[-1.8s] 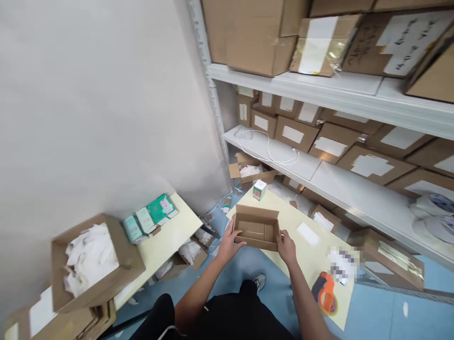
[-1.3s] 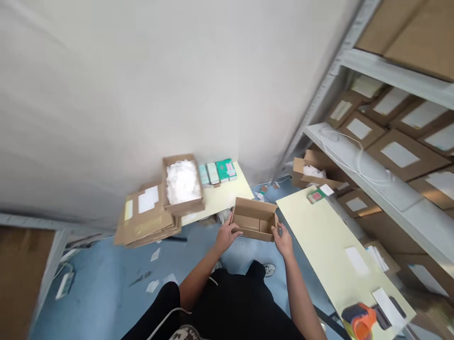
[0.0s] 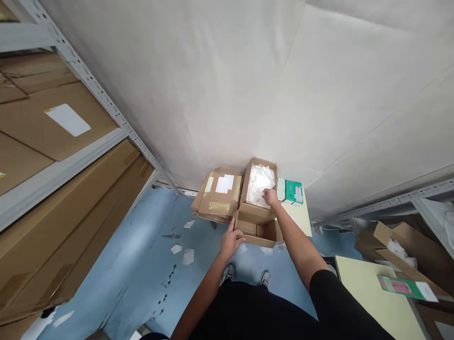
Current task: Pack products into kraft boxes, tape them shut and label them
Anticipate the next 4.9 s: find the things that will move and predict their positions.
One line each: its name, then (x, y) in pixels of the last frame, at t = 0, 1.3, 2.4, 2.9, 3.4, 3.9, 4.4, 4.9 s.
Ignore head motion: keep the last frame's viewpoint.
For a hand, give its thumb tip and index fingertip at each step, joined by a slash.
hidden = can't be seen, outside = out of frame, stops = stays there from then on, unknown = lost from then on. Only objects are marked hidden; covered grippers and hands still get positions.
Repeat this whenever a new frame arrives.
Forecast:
small kraft shipping box: (256, 228) outside outside outside outside outside outside outside
green and white product carton: (406, 287) (406, 287) (406, 287) (404, 275) (399, 264) (426, 339) outside outside
wad of white packing paper: (265, 195) (384, 316) outside outside outside hidden hidden hidden
left hand: (243, 239)/(243, 237) (344, 299)/(345, 299) (391, 316)/(398, 316) (420, 276)/(421, 270) (415, 263)/(412, 254) (442, 314)/(437, 313) (400, 324)/(410, 325) (407, 328)/(400, 323)
right hand: (264, 197)/(262, 194) outside/(403, 324) outside (445, 296)/(432, 292) (437, 288)/(428, 285) outside outside outside

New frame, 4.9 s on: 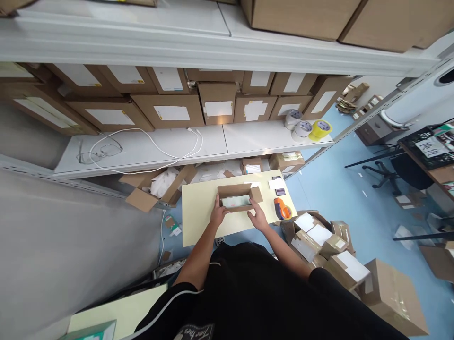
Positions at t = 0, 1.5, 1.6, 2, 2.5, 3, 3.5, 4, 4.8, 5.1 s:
small kraft shipping box: (236, 198) outside outside outside outside outside outside outside (248, 215) (235, 214)
green and white product carton: (236, 201) outside outside outside outside outside outside (206, 295) (240, 209) (237, 207)
piece of white packing paper: hidden hidden hidden hidden hidden outside outside (211, 327) (245, 211) (235, 208)
left hand: (229, 211)/(228, 214) outside outside outside outside outside outside (220, 338)/(220, 334) (237, 224)/(238, 225) (229, 216)/(229, 207)
right hand: (249, 212)/(248, 199) outside outside outside unknown

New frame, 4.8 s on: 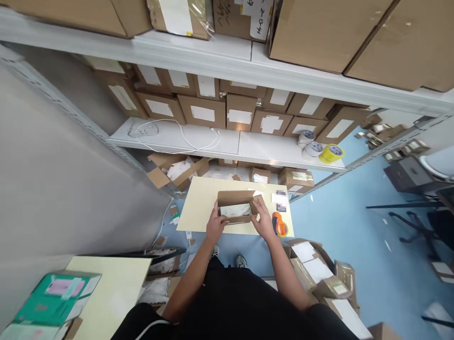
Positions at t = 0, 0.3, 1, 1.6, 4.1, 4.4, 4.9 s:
small kraft shipping box: (236, 207) (231, 210) (235, 211) (233, 205) (247, 210) stops
orange and blue tape dispenser: (279, 224) (279, 224) (279, 224) (279, 224) (260, 212) stops
left hand: (228, 220)/(228, 222) (224, 214)/(226, 205) (217, 228)/(224, 210) (220, 211)/(219, 204) (242, 212)/(239, 204) (248, 201)/(247, 197) (264, 201)/(259, 204)
right hand: (252, 215)/(253, 202) (244, 216)/(247, 203) (248, 221)/(256, 215) (243, 219)/(249, 214) (260, 219)/(262, 209) stops

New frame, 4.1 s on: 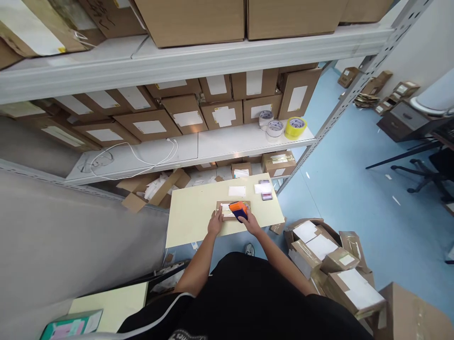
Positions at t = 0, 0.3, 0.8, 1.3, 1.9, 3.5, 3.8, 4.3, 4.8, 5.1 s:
small kraft shipping box: (230, 211) (230, 212) (230, 212) (230, 212) (230, 212) (230, 212) (230, 210) (236, 210) (219, 212) (213, 215)
orange and blue tape dispenser: (239, 210) (241, 209) (240, 209) (238, 210) (237, 208) (238, 210) (236, 210) (268, 209) (230, 207) (212, 209)
left hand: (224, 214)/(221, 207) (223, 203)/(224, 198) (236, 199)/(235, 202) (234, 200)/(234, 202) (226, 196)/(228, 200) (215, 211)/(218, 214) (219, 206)/(222, 207) (220, 206)/(222, 207) (203, 205)/(203, 205) (202, 203)/(208, 204)
right hand: (239, 217)/(242, 206) (242, 214)/(243, 204) (240, 215)/(242, 204) (239, 216)/(241, 204) (239, 214)/(239, 204) (238, 209)/(242, 211) (235, 208)/(242, 211) (266, 206)/(275, 210) (229, 206)/(239, 210) (212, 207)/(223, 206)

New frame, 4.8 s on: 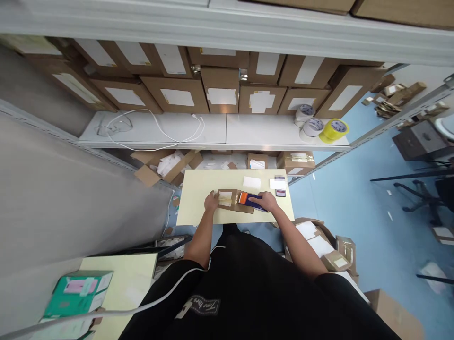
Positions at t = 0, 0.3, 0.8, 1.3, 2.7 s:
small kraft shipping box: (233, 200) (230, 203) (244, 204) (244, 197) (248, 198)
orange and blue tape dispenser: (250, 199) (232, 197) (244, 198) (279, 207) (282, 202)
left hand: (219, 190)/(217, 190) (221, 189)/(225, 191) (236, 190)/(236, 189) (236, 186)/(237, 189) (236, 193)/(233, 191)
right hand: (250, 198)/(258, 203) (233, 196)/(242, 197) (246, 198)/(254, 201) (278, 206)/(286, 212) (279, 200)/(287, 202)

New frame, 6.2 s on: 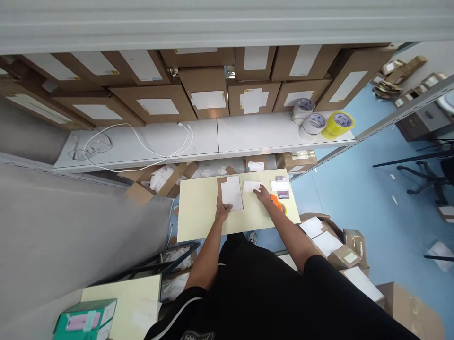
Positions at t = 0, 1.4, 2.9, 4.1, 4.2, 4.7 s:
white shipping label: (251, 186) (257, 186) (258, 192) (280, 199) (275, 199) (245, 186)
left hand: (232, 205)/(217, 196) (250, 188)/(252, 180) (257, 186)/(257, 190) (270, 186)/(269, 184) (271, 200)/(268, 198) (254, 199)/(249, 194)
right hand: (254, 191)/(259, 185) (264, 188)/(265, 190) (268, 190)/(269, 188) (293, 197)/(295, 190) (287, 197)/(288, 189) (264, 205)/(261, 201)

